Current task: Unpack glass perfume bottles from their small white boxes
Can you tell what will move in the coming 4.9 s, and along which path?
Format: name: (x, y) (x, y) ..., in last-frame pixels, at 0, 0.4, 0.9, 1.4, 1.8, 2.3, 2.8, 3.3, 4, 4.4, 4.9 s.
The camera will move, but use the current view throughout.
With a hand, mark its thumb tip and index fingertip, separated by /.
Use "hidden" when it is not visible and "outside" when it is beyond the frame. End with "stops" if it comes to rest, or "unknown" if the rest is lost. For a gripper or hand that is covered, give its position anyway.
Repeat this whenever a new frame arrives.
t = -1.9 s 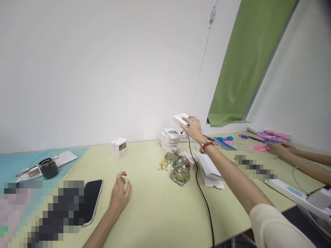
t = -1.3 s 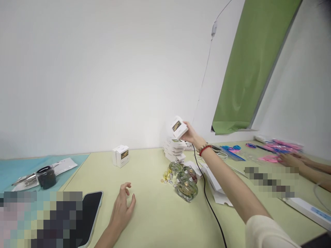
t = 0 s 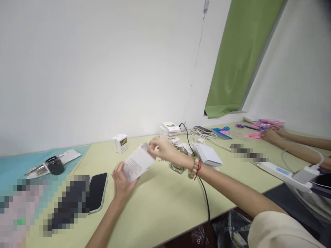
white perfume box with amber window: (139, 163) (133, 166) (141, 166) (158, 118) (171, 122) (169, 123) stops
white perfume box with amber window: (122, 143) (122, 143) (122, 143) (122, 143) (122, 143) (120, 142) (128, 156) (134, 170) stops
white cardboard insert: (150, 147) (202, 128) (199, 170) stops
left hand: (137, 174)/(124, 163) (136, 174)/(123, 162) (141, 177)/(131, 162) (122, 167)/(124, 162) (132, 171)/(132, 168) (127, 172)/(127, 167) (128, 175)/(119, 161) (135, 178)/(133, 162) (134, 178)/(128, 163) stops
right hand: (149, 149)/(153, 151) (212, 130)/(205, 126) (177, 157)/(172, 137) (164, 120)/(172, 108) (174, 123)/(179, 123) (118, 146)/(122, 130) (126, 160)/(131, 149) (130, 181)/(133, 165) (138, 169)/(132, 167) (136, 167)/(136, 167) (137, 166)/(138, 168)

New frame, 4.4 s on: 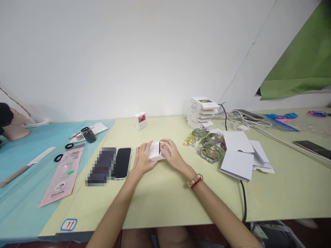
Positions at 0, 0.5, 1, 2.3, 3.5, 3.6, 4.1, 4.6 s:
white perfume box with amber window: (156, 151) (156, 149) (159, 154) (155, 150) (153, 149) (154, 150) (151, 149) (141, 138)
clear amber glass perfume bottle: hidden hidden hidden (162, 147) (162, 147) (162, 147) (165, 148) (173, 145)
gold bottle cap: hidden hidden hidden (173, 142) (185, 143) hidden hidden hidden
left hand: (159, 159)/(153, 142) (158, 156)/(152, 142) (161, 161)/(158, 146) (153, 159)/(150, 145) (153, 158)/(150, 143) (153, 158)/(151, 143) (154, 155)/(153, 141) (145, 144)/(139, 140)
right hand: (162, 149)/(161, 149) (162, 148)/(162, 150) (159, 157)/(157, 152) (171, 141)/(171, 141) (184, 147)/(188, 137) (175, 145)/(177, 137) (163, 147)/(165, 148) (171, 144)/(174, 141)

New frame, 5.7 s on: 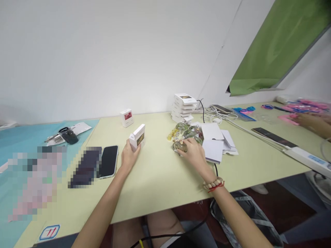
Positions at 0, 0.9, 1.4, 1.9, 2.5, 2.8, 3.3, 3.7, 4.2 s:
white perfume box with amber window: (137, 137) (142, 144) (133, 137) (138, 143) (157, 117) (192, 84) (192, 93) stops
white perfume box with red window: (127, 118) (127, 118) (127, 118) (127, 118) (127, 118) (127, 118) (127, 118) (127, 118) (131, 127)
white cardboard insert: hidden hidden (214, 111) (213, 129) stops
clear amber glass perfume bottle: (180, 147) (186, 145) stops
left hand: (140, 145)/(133, 141) (141, 151)/(139, 138) (135, 143)/(129, 135) (139, 144)/(139, 144) (138, 143)/(139, 141) (140, 145)/(144, 144) (140, 147)/(143, 145) (136, 147)/(139, 145) (135, 145)/(130, 137)

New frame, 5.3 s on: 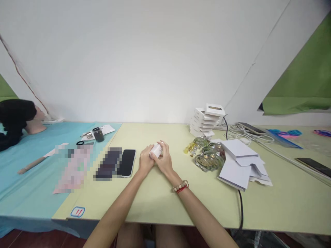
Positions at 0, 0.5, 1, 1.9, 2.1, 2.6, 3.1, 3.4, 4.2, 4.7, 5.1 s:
white perfume box with red window: (156, 150) (157, 150) (155, 151) (157, 152) (157, 153) (157, 152) (157, 154) (156, 153) (155, 149) (157, 149) (149, 147)
gold bottle cap: hidden hidden hidden hidden hidden hidden hidden hidden (167, 149) (174, 146) (177, 144)
left hand: (155, 154)/(154, 146) (156, 154)/(155, 146) (154, 155)/(154, 147) (155, 157)/(152, 146) (155, 157)/(154, 148) (154, 157)/(153, 148) (154, 157)/(153, 150) (153, 157)/(151, 148) (150, 156)/(150, 145) (149, 154)/(152, 144) (143, 156)/(145, 142)
right hand: (153, 154)/(158, 144) (161, 152)/(165, 145) (161, 151)/(158, 147) (163, 152)/(162, 146) (161, 151)/(160, 149) (162, 150)/(164, 154) (161, 152)/(162, 155) (157, 158)/(159, 154) (161, 149)/(163, 147) (173, 146)/(173, 143) (178, 145)/(176, 143)

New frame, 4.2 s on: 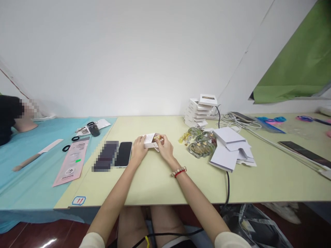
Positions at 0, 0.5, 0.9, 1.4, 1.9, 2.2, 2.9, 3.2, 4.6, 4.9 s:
white perfume box with red window: (151, 141) (152, 140) (145, 139) (141, 139) stops
red glass perfume bottle: (158, 139) (161, 139) (165, 142) (155, 145) (155, 145) (155, 145) (156, 144) (156, 144) (155, 146) (155, 147)
gold bottle cap: (162, 140) (169, 136) (172, 135) (158, 138) (158, 138) (157, 137) (168, 131) (169, 138) hidden hidden
left hand: (146, 147)/(146, 137) (145, 146)/(148, 136) (139, 147)/(141, 134) (159, 149)/(157, 139) (159, 149)/(157, 140) (159, 149)/(157, 139) (160, 149)/(157, 139) (160, 150)/(156, 139) (163, 152)/(152, 142) (162, 151)/(152, 142)
right hand: (157, 140)/(158, 138) (168, 136)/(168, 134) (173, 135)/(171, 133) (156, 141)/(158, 136) (157, 140)/(158, 135) (158, 140)/(157, 135) (168, 133)/(168, 127) (165, 138)/(166, 135) (171, 150)/(172, 149) (166, 155)/(171, 153)

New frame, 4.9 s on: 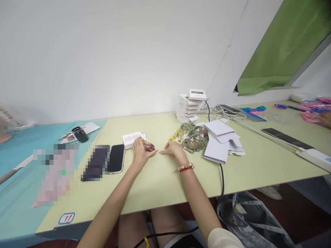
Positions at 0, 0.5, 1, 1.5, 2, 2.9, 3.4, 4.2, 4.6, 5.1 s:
white perfume box with red window: (132, 140) (132, 140) (132, 140) (132, 140) (134, 139) (133, 141) (134, 141) (144, 143) (145, 145) (150, 141)
red glass perfume bottle: (149, 147) (149, 146) (149, 146) (149, 146) (152, 142) (182, 149) (187, 148) (191, 146) (188, 149) (188, 149)
left hand: (156, 150)/(145, 142) (156, 150)/(145, 142) (156, 150)/(145, 142) (156, 152)/(145, 143) (151, 149)/(140, 135) (141, 146)/(141, 140) (141, 147)/(138, 139) (147, 148)/(141, 140) (148, 150)/(140, 140) (151, 149)/(144, 136)
right hand: (161, 153)/(166, 151) (164, 136)/(163, 138) (174, 135)/(174, 137) (165, 137)/(167, 141) (150, 145)/(148, 141) (180, 153)/(181, 144) (184, 151)/(192, 141) (187, 147)/(196, 140) (157, 143)/(153, 140) (159, 136)/(158, 135)

